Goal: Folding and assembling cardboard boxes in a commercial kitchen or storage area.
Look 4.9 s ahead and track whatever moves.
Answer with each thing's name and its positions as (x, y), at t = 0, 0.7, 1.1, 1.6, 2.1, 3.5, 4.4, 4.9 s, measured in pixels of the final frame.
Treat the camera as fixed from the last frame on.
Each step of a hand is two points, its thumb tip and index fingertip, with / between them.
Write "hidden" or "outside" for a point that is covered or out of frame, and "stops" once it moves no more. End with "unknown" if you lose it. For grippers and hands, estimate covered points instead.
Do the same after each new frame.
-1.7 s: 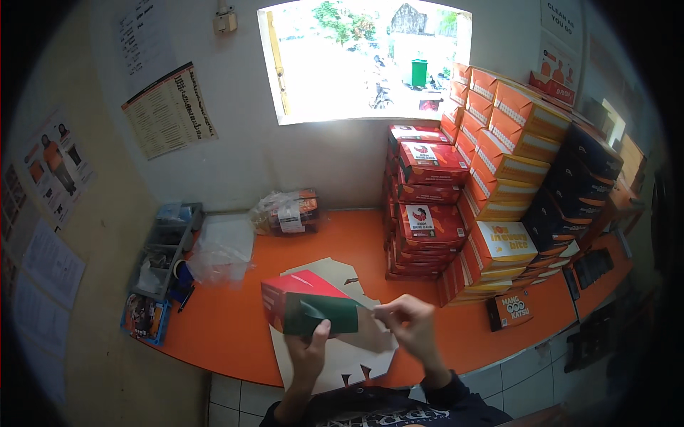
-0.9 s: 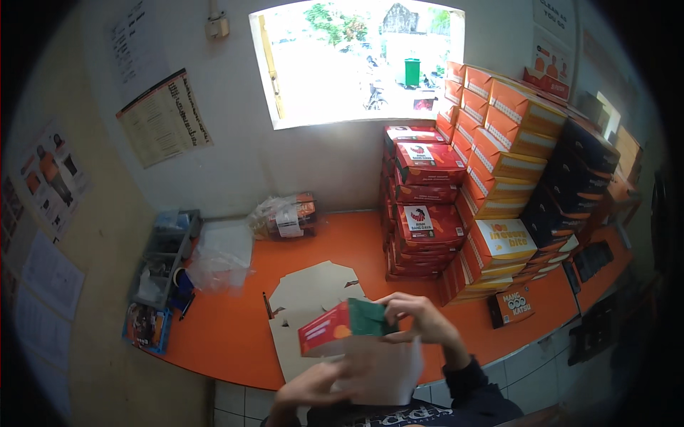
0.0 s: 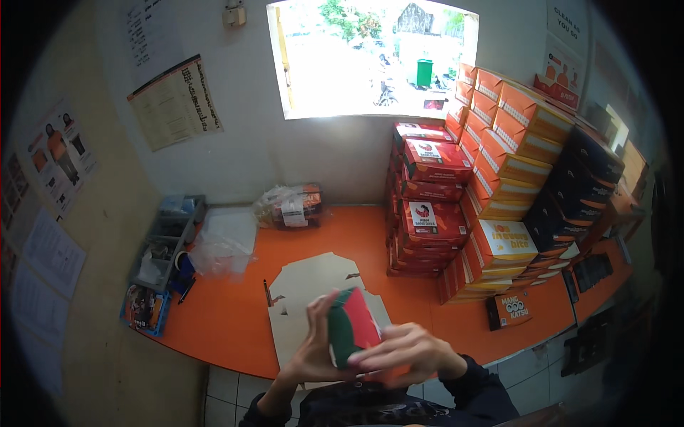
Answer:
red and green cardboard box: (355, 331) (340, 305) (351, 307) (371, 364) (355, 336) (438, 205) stops
red and green cardboard box: (301, 297) (301, 297) (301, 297) (301, 297) (301, 297) (330, 312) (353, 324) (333, 310)
left hand: (361, 370)/(329, 292) (312, 307)/(350, 299) (336, 327)/(351, 315) (365, 352)/(355, 317) (368, 364)/(318, 317) (299, 324)/(289, 310) (347, 372)/(356, 354) (314, 313)/(313, 296)
right hand: (394, 367)/(376, 352) (366, 329)/(371, 311) (372, 307)/(376, 279) (361, 344)/(365, 316) (363, 381)/(362, 325) (327, 367)/(317, 358) (375, 347)/(367, 335) (361, 367)/(354, 349)

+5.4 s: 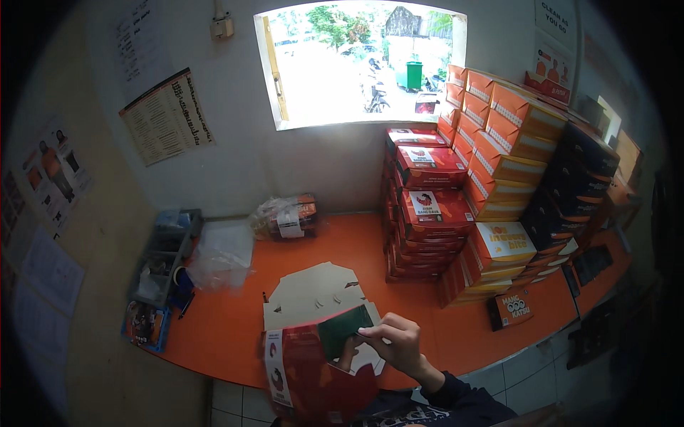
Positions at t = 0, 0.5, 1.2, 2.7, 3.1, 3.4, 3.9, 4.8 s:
red and green cardboard box: (317, 365) (360, 333) (329, 341) (356, 380) (350, 356) (369, 348) (338, 324) (375, 370)
left hand: (346, 350)/(336, 326) (337, 375)/(343, 365) (359, 369)/(364, 359) (324, 402)/(350, 319) (339, 384)/(337, 326) (384, 380)/(333, 311) (317, 327)/(349, 318) (375, 363)/(364, 326)
right hand: (358, 338)/(363, 332) (400, 306)/(396, 309) (363, 359)/(360, 353) (417, 336)/(386, 318) (385, 343)/(360, 342) (388, 377)/(348, 326) (368, 348)/(368, 330) (366, 352)/(375, 323)

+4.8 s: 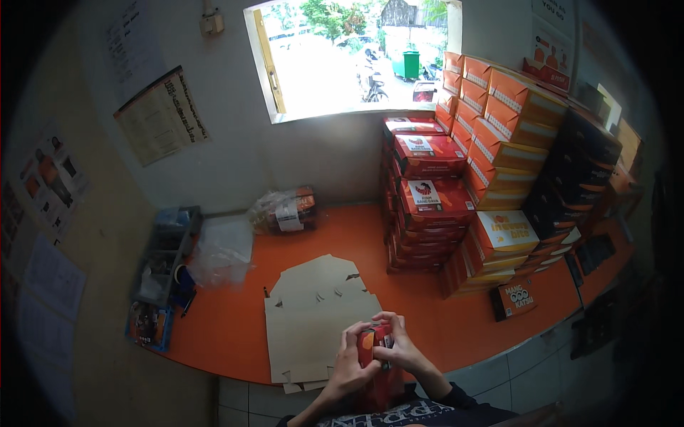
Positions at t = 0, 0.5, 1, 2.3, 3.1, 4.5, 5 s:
red and green cardboard box: (377, 365) (367, 340) (347, 298) (438, 183) stops
red and green cardboard box: (315, 318) (315, 318) (315, 318) (315, 318) (323, 319) (326, 310) (399, 334)
left hand: (377, 358)/(364, 321) (384, 373)/(335, 325) (320, 317)/(294, 297) (319, 344)/(306, 329) (360, 386)/(353, 369) (283, 373)/(228, 386) (340, 388)/(346, 383)
right hand: (368, 347)/(376, 317) (372, 387)/(372, 333) (381, 317)/(423, 256) (325, 368)/(318, 353) (316, 364)/(303, 349) (335, 335)/(327, 332) (373, 356)/(360, 334)

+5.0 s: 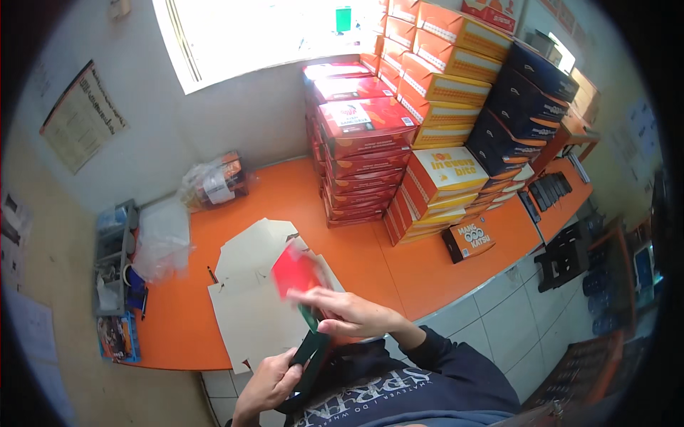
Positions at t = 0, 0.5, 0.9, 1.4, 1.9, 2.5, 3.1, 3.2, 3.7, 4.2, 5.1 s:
red and green cardboard box: (308, 315) (236, 331) (286, 318) (270, 331) (245, 349) (288, 308) (269, 335) (300, 308) (262, 293) (318, 315) (302, 320)
left hand: (295, 364)/(301, 357) (277, 359)/(278, 331) (287, 358)/(291, 335) (233, 316)/(225, 293) (262, 314)/(230, 299) (284, 355)/(288, 352) (316, 336)/(320, 323) (300, 318)/(298, 304) (292, 293)/(289, 286) (339, 346)/(339, 329) (324, 366)/(267, 279)
right hand: (316, 326)/(298, 302) (290, 352)/(283, 352) (294, 334)/(281, 323) (306, 369)/(295, 351) (287, 327)/(281, 312) (351, 245)/(346, 252) (312, 330)/(308, 321) (320, 327)/(320, 315) (321, 306)/(319, 301) (346, 309)/(352, 287) (356, 354)/(336, 352)

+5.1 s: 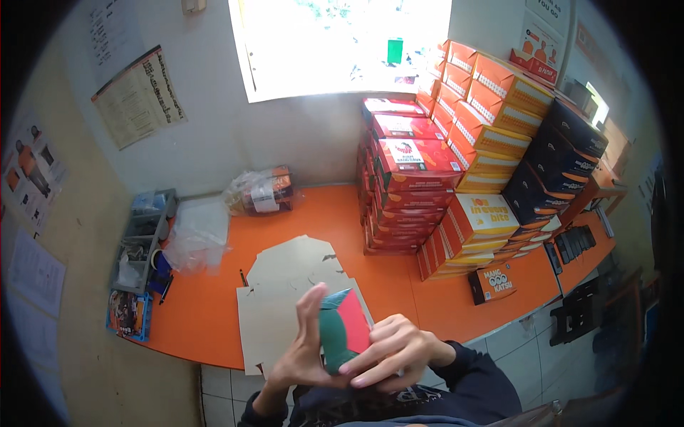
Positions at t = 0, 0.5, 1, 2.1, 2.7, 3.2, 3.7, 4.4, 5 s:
red and green cardboard box: (345, 331) (311, 313) (327, 295) (363, 314) (389, 270) stops
red and green cardboard box: (283, 299) (283, 299) (283, 299) (283, 299) (283, 299) (253, 332) (74, 303) hidden (131, 327)
left hand: (350, 377)/(314, 291) (279, 299)/(309, 286) (298, 300)/(339, 288) (370, 348)/(319, 309) (299, 358)/(262, 345) outside (227, 343)/(219, 317) (260, 358)/(279, 348) (255, 301)/(241, 275)
right hand: (388, 367)/(368, 364) (355, 339)/(345, 335) (345, 333)/(347, 282) (369, 367)/(367, 316) (398, 291)/(407, 269) (291, 369)/(277, 353) (260, 328)/(250, 329) (276, 359)/(266, 347) (292, 311)/(288, 304)

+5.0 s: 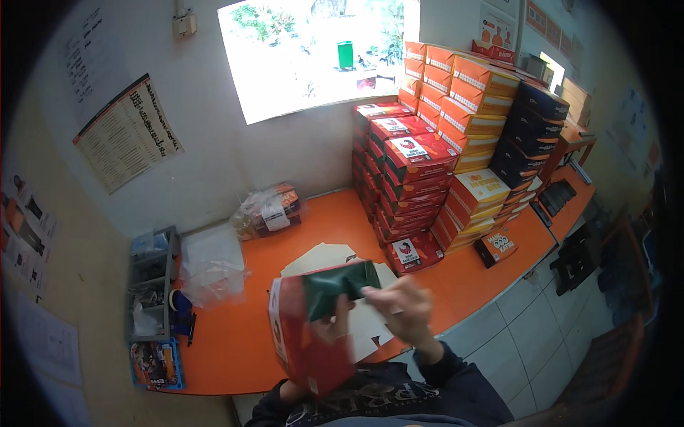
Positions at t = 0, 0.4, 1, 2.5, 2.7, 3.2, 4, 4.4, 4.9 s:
red and green cardboard box: (317, 320) (313, 325) (354, 311) (321, 293) (342, 282) (313, 282) (295, 305) (320, 287) (360, 326)
left hand: (325, 301)/(306, 281) (338, 341)/(335, 316) (347, 348)/(357, 338) (343, 316)/(342, 304) (341, 376)/(346, 338) (335, 342)/(314, 286) (265, 291)/(288, 279) (303, 298)/(336, 290) (362, 335)/(343, 300)
right hand: (373, 295)/(373, 287) (354, 298)/(358, 282) (392, 321)/(386, 315) (367, 309)/(381, 298) (384, 309)/(394, 295) (358, 311)/(339, 284) (358, 342)/(340, 335) (344, 327)/(340, 299) (352, 329)/(356, 297)

